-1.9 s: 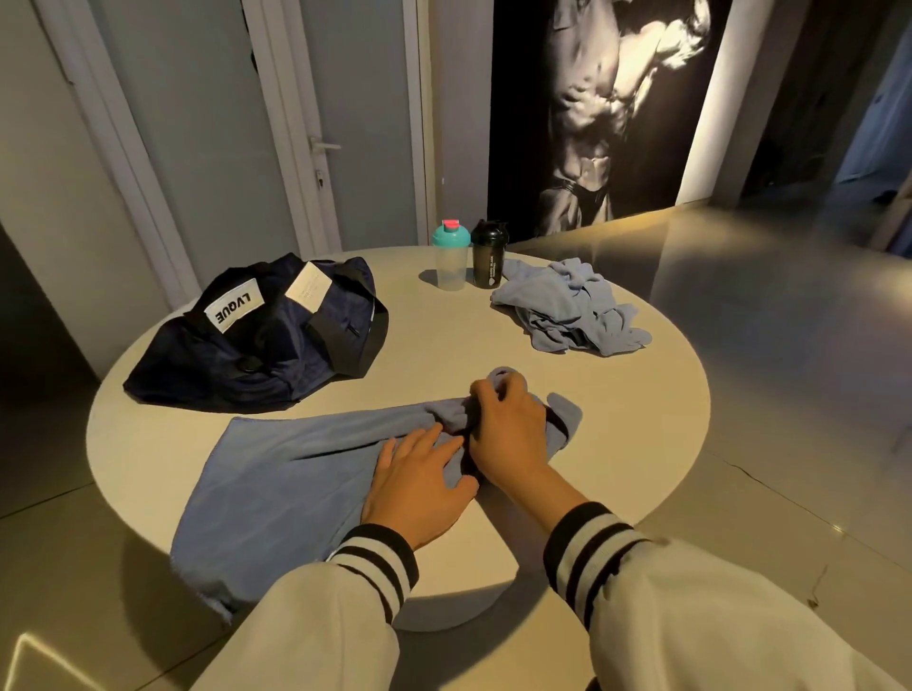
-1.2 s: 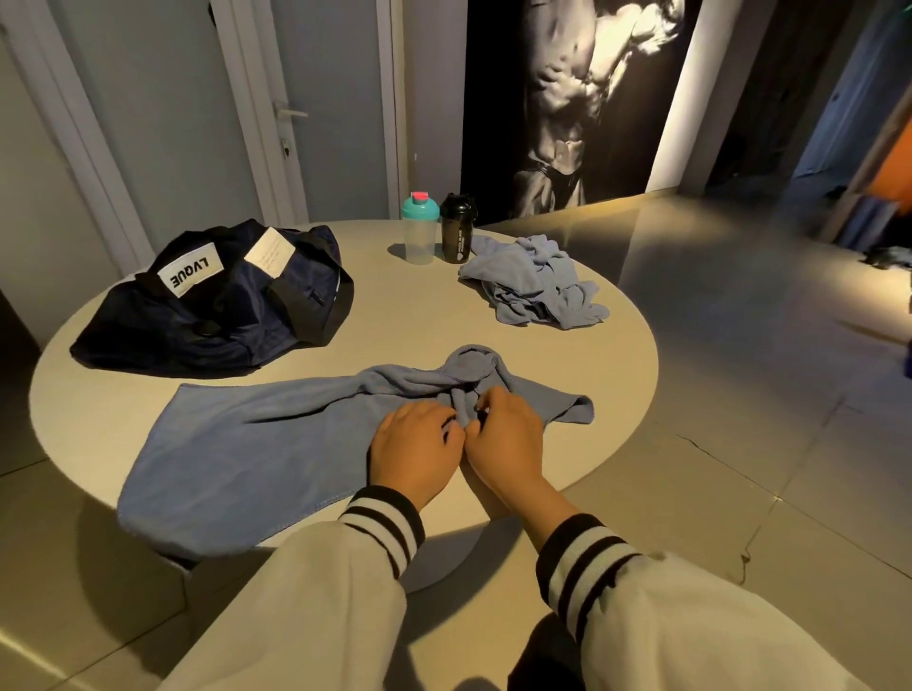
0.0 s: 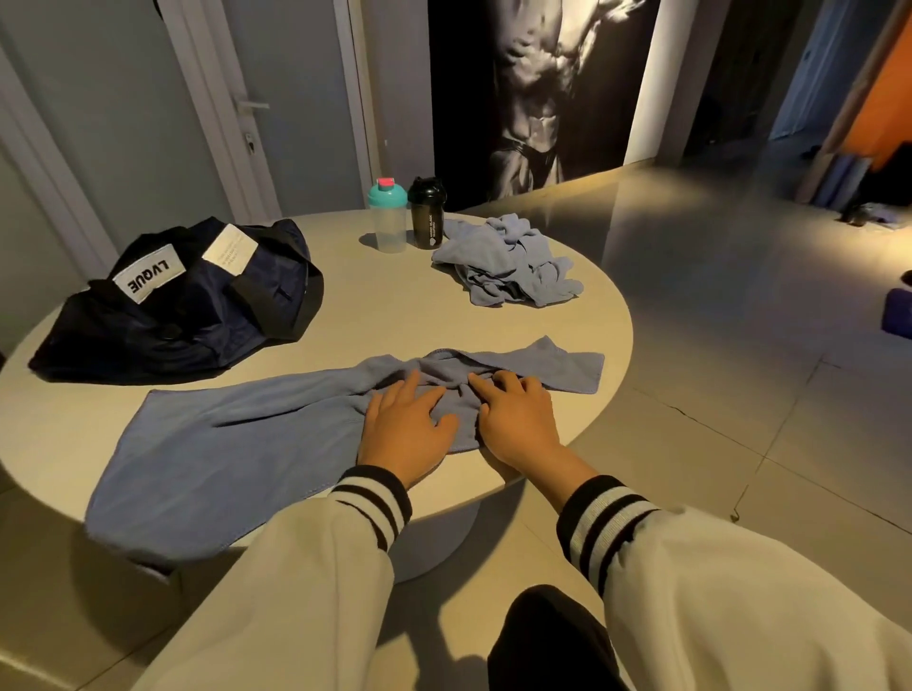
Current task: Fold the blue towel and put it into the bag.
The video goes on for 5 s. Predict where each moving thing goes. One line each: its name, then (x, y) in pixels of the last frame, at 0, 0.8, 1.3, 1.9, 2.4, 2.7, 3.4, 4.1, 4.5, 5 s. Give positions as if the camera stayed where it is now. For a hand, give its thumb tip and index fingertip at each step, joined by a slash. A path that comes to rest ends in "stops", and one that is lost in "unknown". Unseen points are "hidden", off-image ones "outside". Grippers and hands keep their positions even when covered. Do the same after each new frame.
blue towel: (335, 425) (360, 423) (364, 418) (371, 428) (347, 412) (341, 430) (425, 383) (410, 386) stops
left hand: (452, 408)/(444, 378) (466, 415)/(460, 385) (472, 432)/(476, 396) (515, 415)/(509, 386) (409, 349)/(425, 353) (335, 399)/(316, 370) (436, 394)/(425, 354) (380, 394)/(390, 376) (377, 404)/(374, 415) (397, 400)/(399, 402)
right hand: (483, 400)/(474, 370) (510, 379)/(510, 384) (511, 380)/(520, 373) (564, 406)/(580, 378) (467, 359)/(446, 310) (373, 439)/(377, 430) (474, 387)/(470, 370) (409, 424)/(388, 413) (421, 421)/(407, 394) (423, 415)/(403, 397)

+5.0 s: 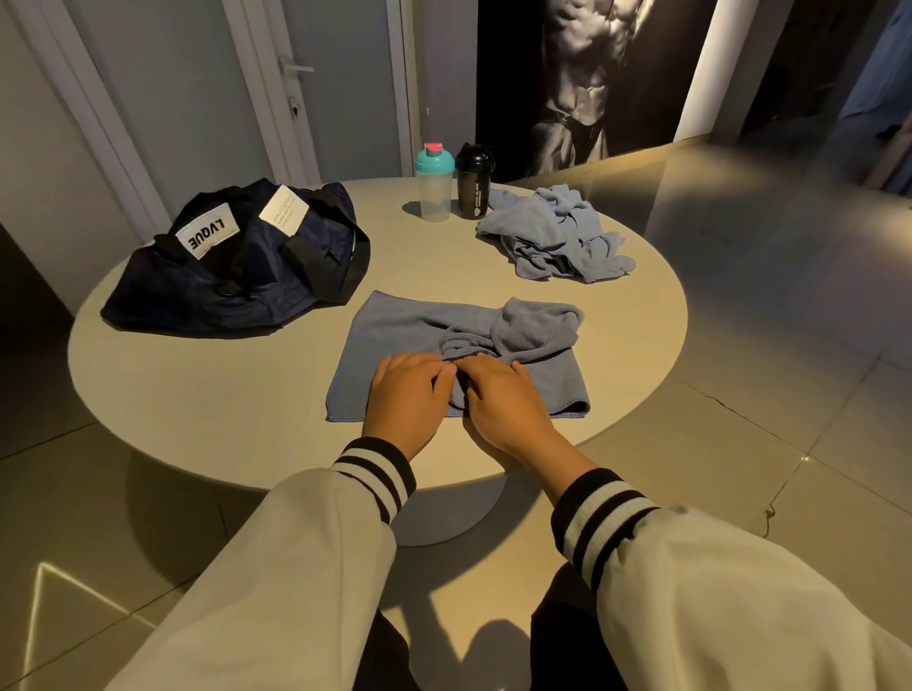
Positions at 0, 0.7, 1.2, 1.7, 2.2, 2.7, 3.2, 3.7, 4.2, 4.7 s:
blue towel: (459, 349) (463, 352) (468, 348) (478, 355) (465, 360) (466, 357) (467, 354) (460, 350) (458, 346) (451, 352)
left hand: (447, 363)/(447, 366) (393, 358)/(376, 339) (371, 390)/(382, 382) (348, 389)/(366, 357) (392, 380)/(390, 383) (339, 405)/(359, 388) (367, 378)/(370, 384) (368, 370)/(364, 368) (356, 374)/(366, 359) (339, 377)/(355, 364)
right hand: (471, 380)/(452, 362) (470, 380)/(462, 356) (403, 383)/(414, 370) (414, 371)/(393, 355) (399, 394)/(385, 401) (423, 387)/(415, 387) (425, 382)/(435, 335) (377, 345)/(352, 316) (417, 359)/(418, 347) (387, 390)/(391, 378)

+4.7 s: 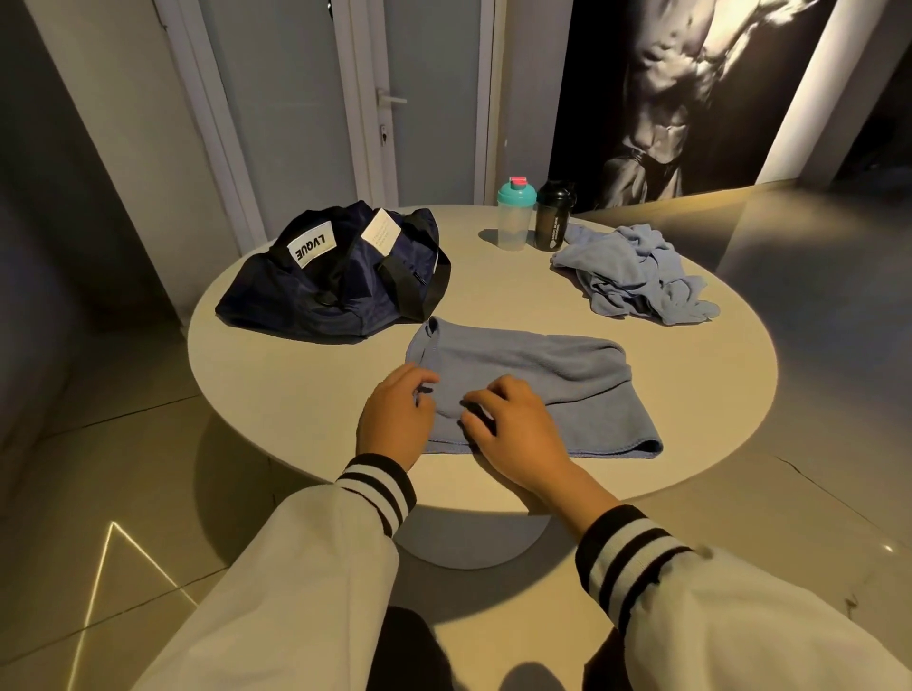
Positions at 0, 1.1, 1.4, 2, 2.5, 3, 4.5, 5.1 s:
blue towel: (530, 382) (529, 388) (530, 390) (529, 391) (524, 390) (522, 391) (510, 392) (514, 393)
left hand: (421, 393)/(436, 382) (415, 423)/(427, 380) (417, 419)/(417, 376) (425, 425)/(422, 381) (414, 425)/(427, 392) (418, 428)/(428, 413) (454, 422)/(466, 433) (518, 438)/(543, 428)
right hand: (465, 411)/(467, 399) (473, 420)/(461, 415) (461, 424)/(455, 413) (467, 428)/(453, 415) (465, 427)/(445, 420) (470, 435)/(444, 430) (510, 440)/(504, 435) (594, 451)/(584, 433)

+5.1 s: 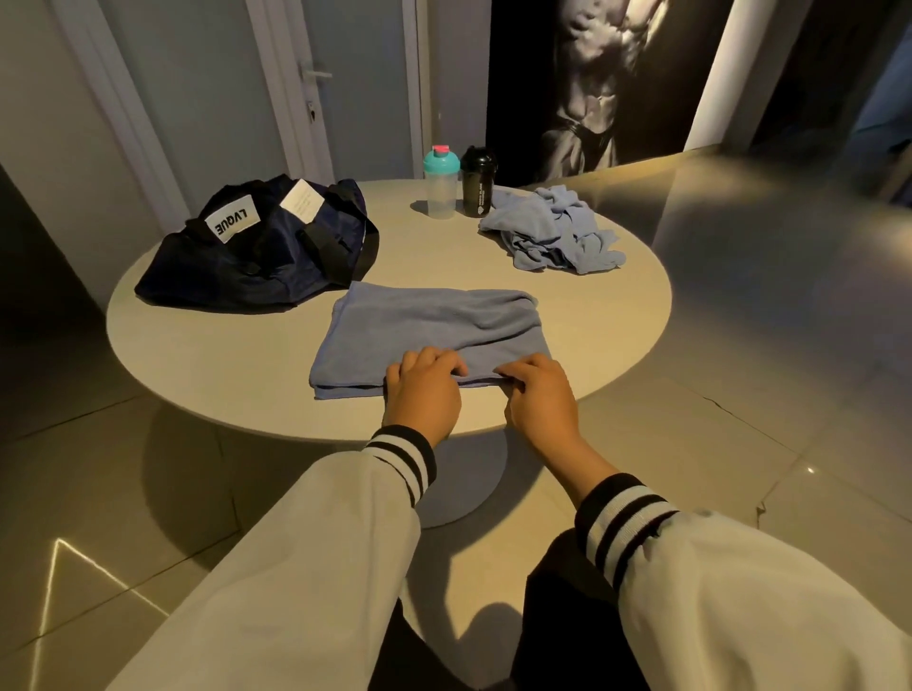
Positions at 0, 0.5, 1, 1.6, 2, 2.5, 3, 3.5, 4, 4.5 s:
blue towel: (435, 339) (436, 342) (431, 339) (432, 349) (430, 345) (432, 342) (434, 342) (455, 339) (465, 340) (474, 344)
left hand: (440, 379)/(462, 368) (478, 376)/(495, 377) (492, 348)/(503, 348) (522, 323)/(514, 302) (517, 330)/(508, 301) (528, 333)/(519, 315) (518, 347)/(524, 349) (483, 358)/(488, 346) (422, 337)/(424, 334) (368, 332)/(365, 313)
right hand: (510, 384)/(501, 370) (534, 391)/(520, 376) (538, 338)/(528, 334) (532, 303)/(521, 289) (523, 312)/(525, 302) (540, 343)/(536, 332) (533, 359)/(518, 352) (485, 349)/(478, 342) (449, 355)/(441, 341) (380, 328)/(374, 311)

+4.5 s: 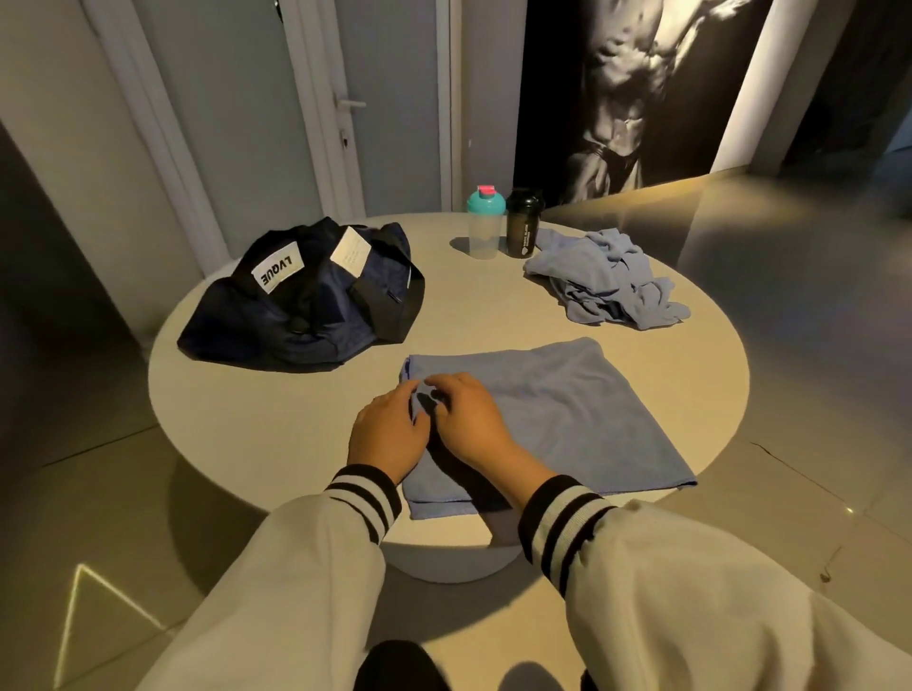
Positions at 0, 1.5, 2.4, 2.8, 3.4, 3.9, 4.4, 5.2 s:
left hand: (422, 403)/(417, 380) (418, 378)/(417, 345) (412, 379)/(414, 354) (410, 387)/(404, 340) (418, 387)/(414, 369) (412, 423)/(421, 410) (402, 458)/(418, 426) (411, 451)/(411, 421)
right hand: (436, 401)/(428, 380) (434, 397)/(421, 376) (431, 403)/(418, 381) (432, 401)/(421, 382) (430, 397)/(426, 390) (436, 434)/(430, 426) (424, 495)/(420, 491) (433, 500)/(425, 502)

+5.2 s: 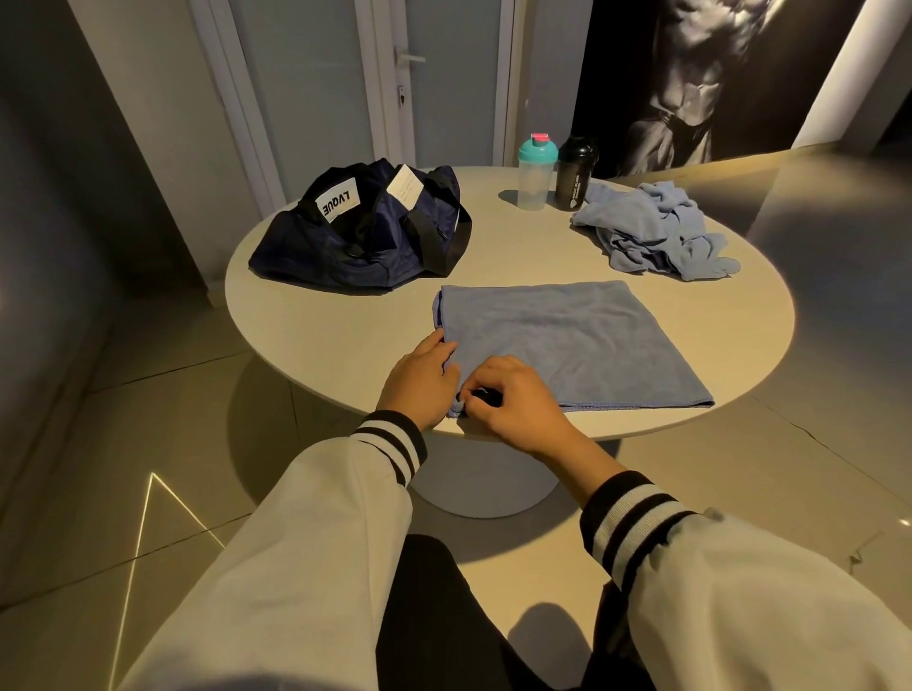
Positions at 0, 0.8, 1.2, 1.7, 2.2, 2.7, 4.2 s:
blue towel: (560, 345) (564, 344) (565, 346) (560, 346) (557, 340) (534, 337) (505, 311)
left hand: (451, 358)/(452, 335) (456, 335)/(447, 310) (455, 326)/(457, 301) (460, 335)/(468, 320) (494, 377)/(490, 355) (515, 394)/(518, 376) (437, 323)/(451, 321)
right hand: (468, 394)/(461, 397) (487, 349)/(483, 330) (471, 336)/(467, 330) (481, 340)/(480, 339) (516, 358)/(515, 347) (551, 371)/(550, 360) (465, 343)/(450, 322)

